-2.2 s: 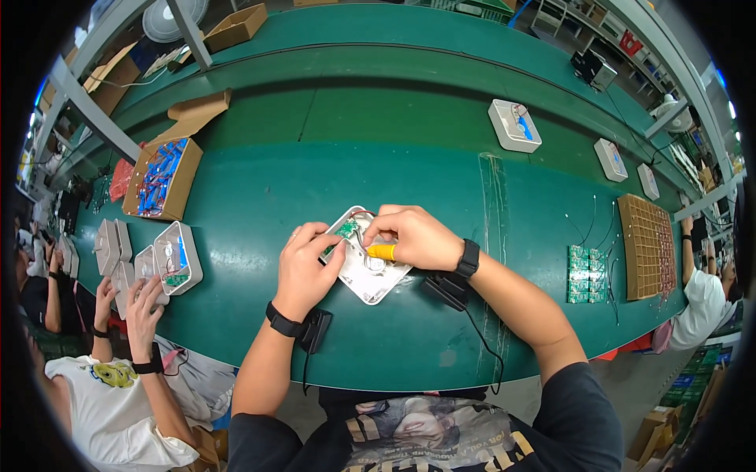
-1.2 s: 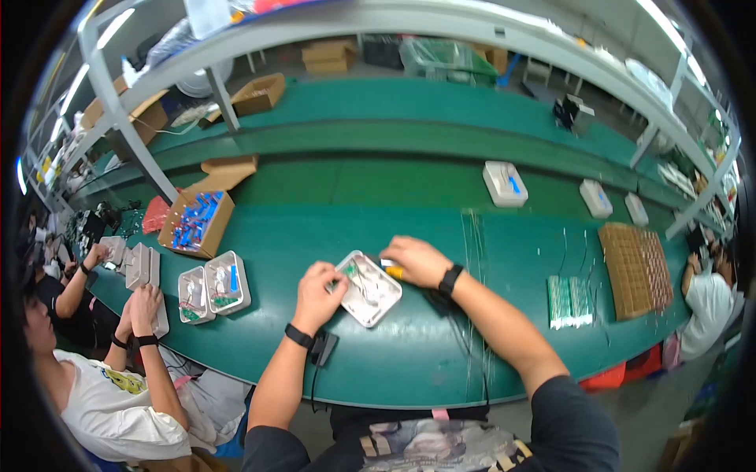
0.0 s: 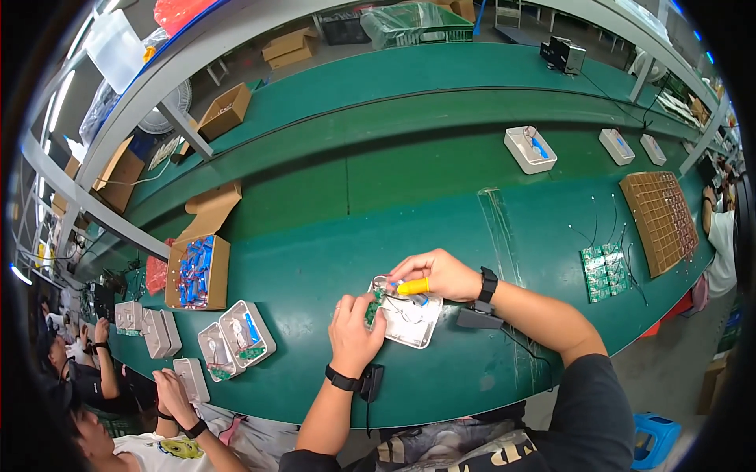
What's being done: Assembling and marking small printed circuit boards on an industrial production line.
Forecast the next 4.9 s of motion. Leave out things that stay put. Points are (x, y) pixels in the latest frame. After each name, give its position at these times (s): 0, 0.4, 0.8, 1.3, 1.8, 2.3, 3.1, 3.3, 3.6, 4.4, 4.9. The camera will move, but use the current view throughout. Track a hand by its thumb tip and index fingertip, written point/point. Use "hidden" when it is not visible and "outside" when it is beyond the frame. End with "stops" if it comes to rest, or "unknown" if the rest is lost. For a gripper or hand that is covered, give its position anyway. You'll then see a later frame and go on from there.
white plastic housing: (405, 315) (421, 315) (409, 306) (380, 302) (407, 208) (416, 176) stops
white plastic housing: (247, 334) (247, 334) (247, 334) (247, 334) (247, 331) (344, 287) (388, 303) (387, 307) stops
blue battery with wires: (408, 293) (407, 287) (398, 290) (386, 292) (422, 201) (422, 177) stops
blue battery with wires: (252, 327) (252, 327) (252, 327) (252, 327) (306, 312) (359, 296) (401, 319) (401, 319) (389, 324) (399, 254) (385, 263)
small green circuit board: (374, 303) (371, 298) (376, 301) (352, 303) hidden hidden hidden hidden hidden hidden hidden
small green circuit board: (250, 353) (250, 353) (250, 353) (250, 353) (251, 353) (324, 304) (368, 293) (367, 294) (364, 297) (376, 307) (375, 314)
left hand: (377, 313)/(375, 298) (379, 317)/(388, 297) (379, 318)/(387, 305) (361, 309)/(350, 290) (277, 316)/(267, 299) (366, 323)/(379, 310) (376, 310)/(374, 301) (374, 312)/(370, 304) (378, 315)/(376, 310) (375, 309)/(372, 304) (379, 313)/(381, 309)
right hand: (400, 285)/(386, 278) (398, 298)/(392, 290) (402, 302)/(391, 296) (426, 309)/(414, 298) (433, 229)/(427, 221) (411, 269)/(397, 245) (409, 316)/(402, 308) (405, 312)/(401, 303) (406, 330)/(400, 320) (408, 261)/(397, 247) (410, 315)/(393, 312)

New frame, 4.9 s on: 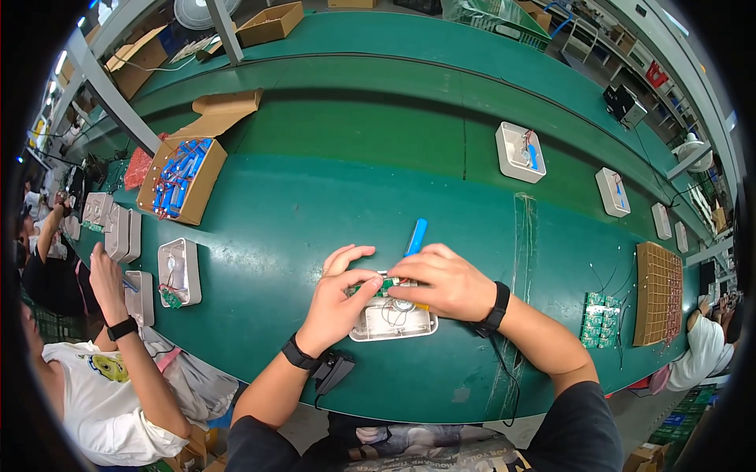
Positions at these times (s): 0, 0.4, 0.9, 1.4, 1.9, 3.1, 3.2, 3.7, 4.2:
small green circuit board: (378, 287) (375, 287) (391, 255) (383, 267) (382, 286) (385, 285) (387, 285) (373, 272) (370, 271)
left hand: (377, 285)/(380, 280) (375, 286)/(373, 270) (361, 305)/(350, 263) (376, 301)/(377, 266) (380, 300)/(377, 274) (381, 302)/(384, 294) (381, 303)/(385, 295) (367, 289)/(369, 283) (368, 289)/(369, 283)
right hand: (411, 299)/(395, 290) (406, 297)/(395, 287) (415, 269)/(412, 259) (409, 273)/(409, 262) (411, 290)/(407, 282) (412, 289)/(405, 284) (411, 288)/(405, 283) (413, 286)/(402, 273) (410, 295)/(401, 283)

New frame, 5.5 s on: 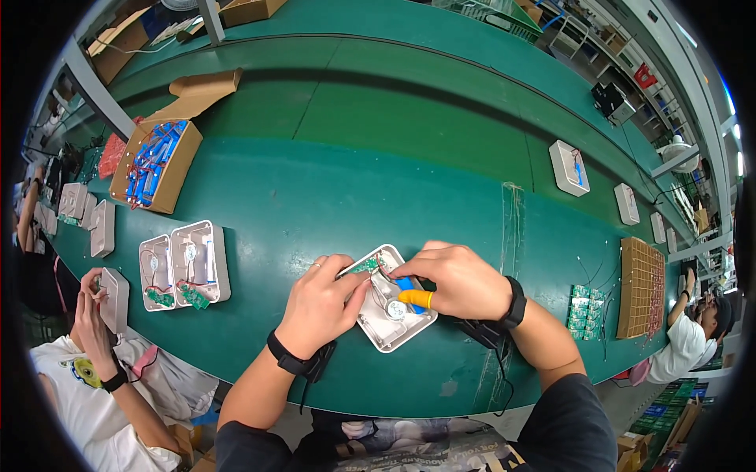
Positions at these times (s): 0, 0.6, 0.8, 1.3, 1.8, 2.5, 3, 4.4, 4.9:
white plastic housing: (389, 300) (374, 301) (381, 299) (386, 285) (478, 162) (568, 159) stops
white plastic housing: (200, 263) (200, 263) (200, 263) (200, 263) (246, 252) (377, 263) (384, 272) (386, 285) (398, 306)
blue battery with wires: (409, 291) (397, 288) (401, 289) (406, 272) (490, 164) (578, 163) stops
blue battery with wires: hidden hidden hidden hidden hidden (374, 281) (386, 296) (437, 217) (437, 217)
small green circuit board: (365, 268) (368, 266) (370, 265) (355, 253) hidden hidden hidden hidden hidden
small green circuit board: (195, 296) (195, 296) (195, 296) (195, 296) (234, 286) (349, 247) (352, 260) (389, 243) (374, 278)
left hand: (362, 285)/(365, 276) (362, 284)/(364, 277) (363, 284)/(365, 277) (302, 249)/(285, 224) (298, 258)/(298, 239) (334, 263)/(329, 248) (345, 269)/(337, 257) (356, 304)/(335, 250) (370, 287)/(365, 248)
right hand: (409, 298)/(396, 274) (419, 293)/(398, 267) (424, 296)/(399, 272) (421, 308)/(428, 304) (469, 197)/(472, 191) (393, 299)/(389, 277) (379, 304)/(384, 287) (413, 252)/(407, 243) (406, 274)/(398, 263)

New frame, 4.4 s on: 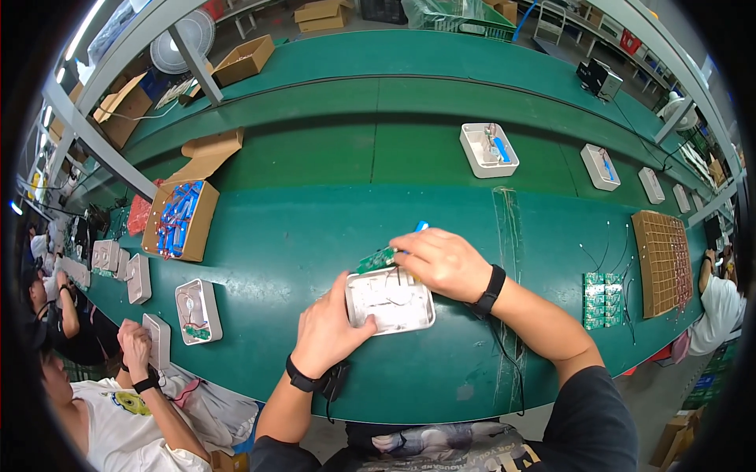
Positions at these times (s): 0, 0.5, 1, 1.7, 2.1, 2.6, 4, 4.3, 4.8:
white plastic housing: (391, 300) (395, 315) (403, 322) (389, 300) (378, 301) (372, 300) (379, 310) (369, 310) (357, 311)
blue battery with wires: (421, 229) (421, 229) (421, 229) (421, 241) (421, 242) (421, 242) (412, 260) (402, 305) (394, 303)
small green circuit board: (377, 261) (373, 293) (385, 293) (367, 280) (364, 280) (364, 280) (367, 287) stops
left hand: (369, 322)/(346, 276) (379, 305)/(369, 270) (382, 308)/(381, 300) (367, 295)/(363, 295) (369, 295)/(363, 297) (369, 296)/(363, 299) (381, 305)/(361, 302) stops
right hand: (411, 268)/(403, 260) (407, 289)/(398, 279) (415, 294)/(410, 287) (430, 255)/(413, 239) (408, 297)/(396, 287) (412, 311)/(391, 300) (419, 270)/(411, 255) (405, 306)/(397, 288) (402, 286)/(396, 277)

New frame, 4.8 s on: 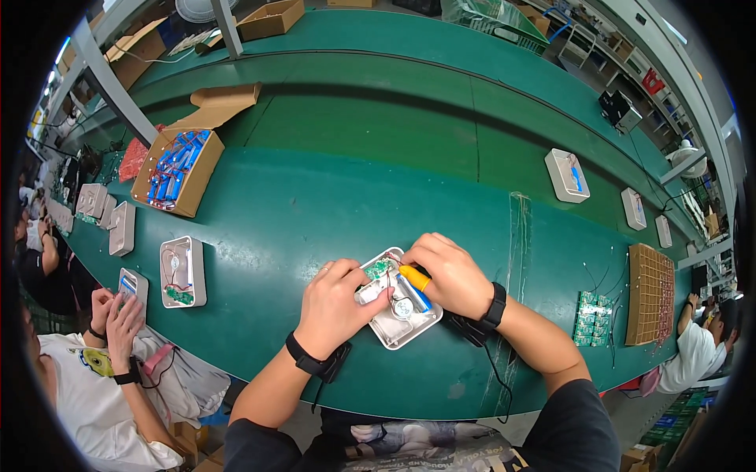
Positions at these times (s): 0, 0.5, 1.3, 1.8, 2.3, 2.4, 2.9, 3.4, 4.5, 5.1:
white plastic housing: (396, 300) (398, 298) (419, 300) (492, 186) (527, 146) stops
white plastic housing: (182, 273) (182, 273) (182, 273) (227, 255) (317, 263) (342, 264) (382, 273) (387, 277) (398, 307) (393, 290)
blue battery with wires: (416, 293) (414, 293) (427, 288) (504, 191) (565, 163) stops
blue battery with wires: hidden hidden (243, 249) (286, 252) (334, 255) (361, 259) (391, 264) (422, 270) (452, 230) (452, 230)
small green circuit board: (180, 295) (180, 295) (180, 295) (228, 281) (313, 294) (331, 293) (362, 296) (362, 283) (383, 280) (392, 247)
left hand: (385, 292)/(364, 285) (384, 293)/(364, 286) (334, 258)/(326, 246) (306, 251)/(289, 228) (371, 298)/(386, 283) (381, 310)/(398, 298) (366, 283)/(359, 261) (367, 286)/(364, 262) (377, 283)/(380, 275) (369, 293)/(354, 245)
right hand: (408, 275)/(404, 265) (403, 282)/(399, 258) (429, 332)/(435, 325) (472, 226)/(474, 224) (434, 244)/(424, 218) (412, 272)/(399, 248) (393, 310)/(384, 280) (416, 287)/(404, 268) (409, 286)/(400, 279) (417, 263)/(412, 252)

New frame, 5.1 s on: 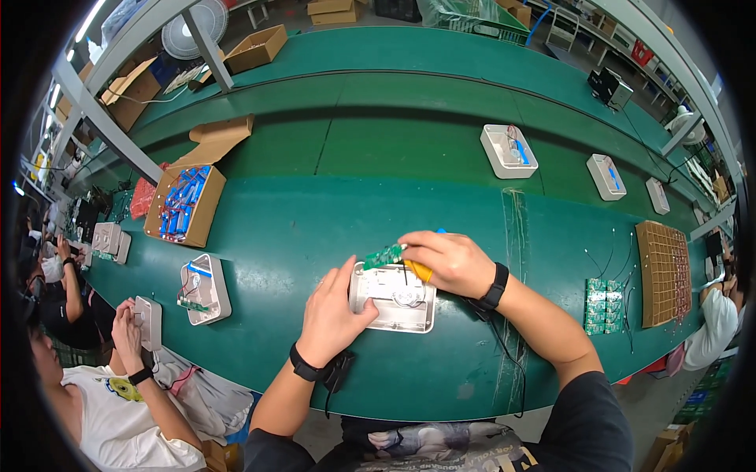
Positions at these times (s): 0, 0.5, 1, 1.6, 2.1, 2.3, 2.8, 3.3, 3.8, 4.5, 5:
white plastic housing: (393, 297) (412, 315) (415, 317) (412, 317) (393, 297) (393, 297) (392, 299) (400, 302) (397, 300) (395, 292) (450, 200)
blue battery with wires: (441, 232) (441, 232) (441, 232) (441, 232) (441, 232) (441, 232) (441, 232) (423, 254) (410, 286) (413, 283) (469, 200)
small green circuit board: (383, 257) (383, 294) (392, 289) (389, 287) (375, 278) (370, 274) (369, 275) (376, 279) (372, 277) (366, 277) hidden
left hand: (373, 302)/(354, 259) (390, 307)/(380, 264) (387, 307)/(385, 301) (384, 302)/(381, 298) unknown
right hand: (414, 270)/(407, 259) (414, 288)/(405, 281) (418, 290)/(410, 286) (417, 286)/(408, 280) (411, 297)/(401, 288) (409, 303)/(396, 292) (413, 298)/(398, 284) (423, 268)/(416, 247) (413, 289)/(401, 268) (441, 319)/(435, 312) (460, 240)/(465, 239)

